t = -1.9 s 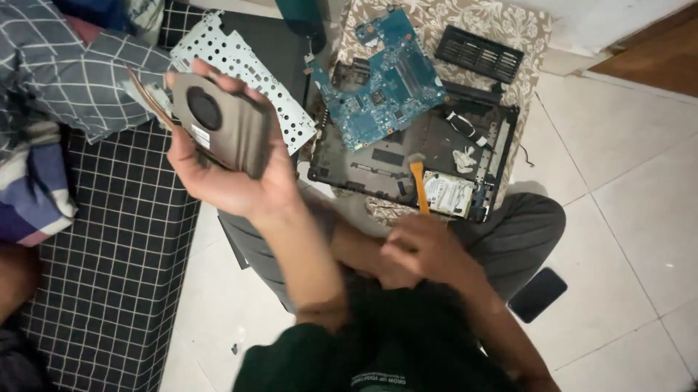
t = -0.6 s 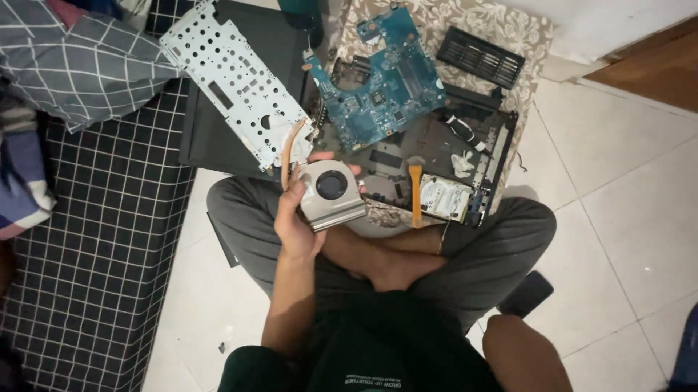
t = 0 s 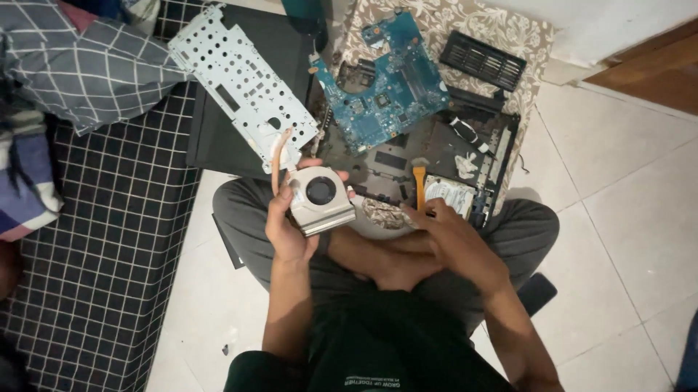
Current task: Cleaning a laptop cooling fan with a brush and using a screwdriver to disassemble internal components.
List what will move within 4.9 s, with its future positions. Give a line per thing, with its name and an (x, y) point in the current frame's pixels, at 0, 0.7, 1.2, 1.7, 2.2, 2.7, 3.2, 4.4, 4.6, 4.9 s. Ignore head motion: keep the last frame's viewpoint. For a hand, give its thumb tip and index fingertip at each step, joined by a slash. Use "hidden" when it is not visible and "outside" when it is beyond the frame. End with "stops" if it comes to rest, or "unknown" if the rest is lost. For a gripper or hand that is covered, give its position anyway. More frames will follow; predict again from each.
laptop cooling fan with copper heat pipe: (315, 196) (357, 207) (376, 220) (381, 228) (386, 236) (397, 241) (400, 240) (316, 210) (328, 210) (338, 226)
orange-handled brush: (420, 189) (481, 191) (428, 230) (432, 230) (441, 216) (511, 207) (460, 232) (427, 180) (424, 183) (417, 185)
left hand: (283, 187)/(314, 155) (311, 183)/(368, 175) (336, 193)/(386, 181) (347, 204)/(403, 200) (366, 208)/(404, 200) (371, 209)/(421, 211) (376, 213)/(418, 212) (270, 197)/(311, 173) (284, 195)/(328, 173) (292, 208)/(345, 189)
right hand: (411, 226)/(425, 214) (490, 206)/(486, 206) (447, 267)/(437, 252) (451, 270)/(436, 264) (458, 253)/(448, 251) (531, 233)/(532, 237) (493, 247)/(478, 255) (415, 213)/(414, 201) (411, 217)/(412, 201) (459, 182)/(462, 176)

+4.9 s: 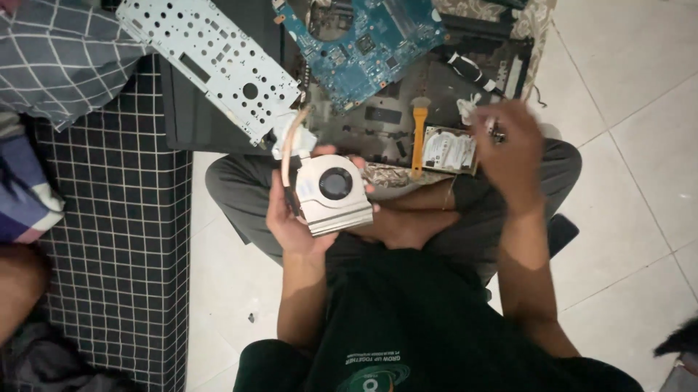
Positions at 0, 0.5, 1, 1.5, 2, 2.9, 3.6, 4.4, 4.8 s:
laptop cooling fan with copper heat pipe: (328, 191) (304, 194) (340, 167) (382, 138) (385, 129) (380, 141) (385, 211) (418, 222) (416, 211)
black and white screwdriver: (471, 72) (474, 70) (531, 46) (553, 41) (514, 41) (533, 48) (571, 165) (514, 192) (495, 226)
left hand: (274, 177)/(331, 149) (250, 181)/(309, 158) (292, 153)/(347, 135) (341, 117)/(390, 102) (342, 114)/(393, 99) (337, 130)/(388, 107) (332, 188)/(413, 157) (396, 204)/(407, 164) (401, 210)/(406, 180)
right hand: (464, 124)/(468, 115) (471, 82)/(487, 58) (517, 63)/(523, 50) (539, 58)/(533, 47) (492, 55)/(513, 42) (512, 58)/(526, 43) (540, 172)/(562, 139) (493, 197)/(534, 161) (474, 227)/(525, 205)

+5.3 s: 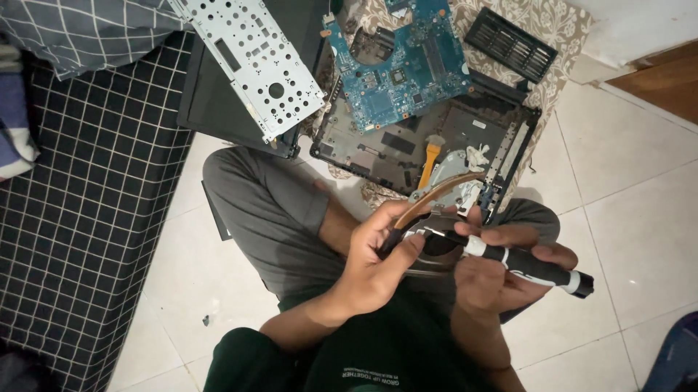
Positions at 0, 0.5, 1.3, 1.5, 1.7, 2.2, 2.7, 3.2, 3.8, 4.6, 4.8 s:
laptop cooling fan with copper heat pipe: (433, 237) (433, 238) (431, 242) (431, 245) (432, 247) (437, 263) (440, 266) (438, 262) (438, 258) (441, 248) (439, 248)
black and white screwdriver: (519, 262) (517, 263) (514, 267) (514, 269) (511, 272) (517, 313) (520, 324) (518, 303) (521, 293) (521, 251) (517, 245)
left hand: (419, 234)/(430, 213) (422, 235)/(431, 214) (418, 235)/(431, 214) (418, 232)/(431, 217) (419, 231)/(430, 217) (420, 247)/(434, 236) (423, 253)/(434, 243) (424, 246)/(433, 232) (421, 245)/(431, 229) (428, 240)/(438, 218) (428, 238)/(433, 222)
right hand: (489, 258)/(538, 256) (484, 255)/(530, 254) (479, 263)/(530, 261) (479, 264)/(529, 263) (477, 269)/(527, 269) (499, 320)/(535, 315) (529, 339)/(535, 328) (484, 307)/(536, 306) (522, 297)/(539, 289) (494, 241)/(535, 241) (500, 246)/(532, 235)

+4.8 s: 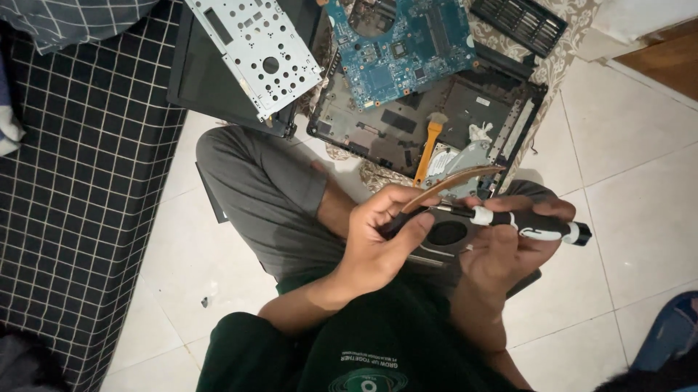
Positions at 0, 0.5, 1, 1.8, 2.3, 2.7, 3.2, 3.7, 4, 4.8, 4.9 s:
laptop cooling fan with copper heat pipe: (441, 226) (441, 223) (444, 225) (439, 211) (435, 207) (435, 211) (434, 213) (407, 190) (389, 194) (388, 209) (388, 210)
black and white screwdriver: (521, 223) (525, 232) (531, 252) (525, 222) (519, 213) (514, 214) (514, 218) (473, 207) (444, 226) (435, 227) (434, 227)
left hand: (429, 216)/(435, 200) (431, 213)/(435, 202) (435, 220)/(433, 206) (429, 201)/(426, 193) (427, 193)/(421, 184) (425, 198)/(417, 190) (427, 202)/(418, 194) (402, 179)/(398, 172) (389, 187)/(389, 178) (403, 205)/(405, 200) (403, 206)/(405, 200)
right hand: (504, 225)/(536, 213) (500, 224)/(545, 224) (514, 251)/(554, 246) (502, 213)/(548, 214) (494, 207)/(530, 202) (495, 212)/(529, 205) (498, 213)/(530, 207) (447, 205)/(471, 197) (462, 227)/(428, 210) (415, 229)/(390, 203) (413, 230)/(392, 203)

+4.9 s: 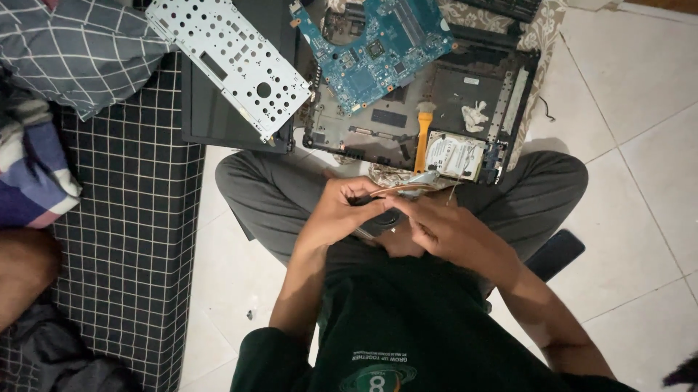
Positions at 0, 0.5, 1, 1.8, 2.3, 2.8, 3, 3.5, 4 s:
laptop cooling fan with copper heat pipe: (382, 209) (385, 204) (382, 200) (383, 201) (386, 203) (387, 202) (388, 200) (383, 199) (378, 193)
right hand: (416, 224)/(388, 201) (413, 217)/(393, 187) (417, 226)/(400, 193) (420, 227)/(404, 193) (420, 228)/(404, 194) (419, 226)/(403, 191) (417, 226)/(398, 193) (418, 220)/(400, 193) (408, 216)/(413, 196)

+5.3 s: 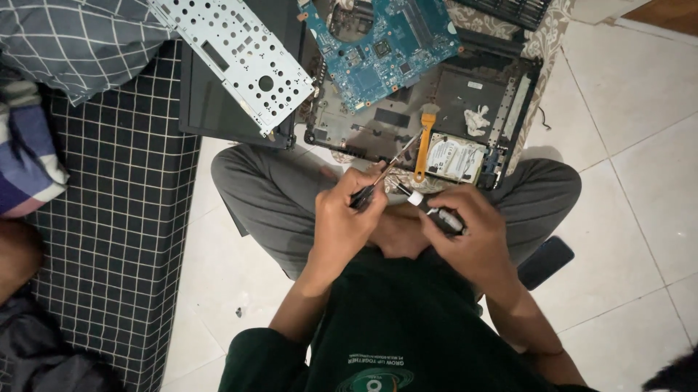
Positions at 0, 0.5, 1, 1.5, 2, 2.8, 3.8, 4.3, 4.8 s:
laptop cooling fan with copper heat pipe: (375, 185) (371, 183) (373, 187) (371, 187) (366, 188) (359, 189) (363, 187) (363, 182) (365, 180)
black and white screwdriver: (433, 211) (430, 205) (432, 209) (427, 212) (424, 212) (417, 214) (422, 210) (422, 206) (427, 212)
left hand: (383, 185)/(380, 186) (378, 181)/(378, 181) (382, 185)/(380, 188) (382, 185)/(380, 186) (377, 187)/(375, 191) (370, 188)/(364, 192) (371, 186)/(370, 191) (371, 183)/(371, 185) (377, 176)/(369, 181)
right hand: (421, 213)/(427, 205) (418, 205)/(422, 194) (418, 212)/(423, 196) (410, 215)/(424, 199) (414, 212)/(424, 201) (404, 217)/(421, 198) (405, 212)/(421, 197) stops

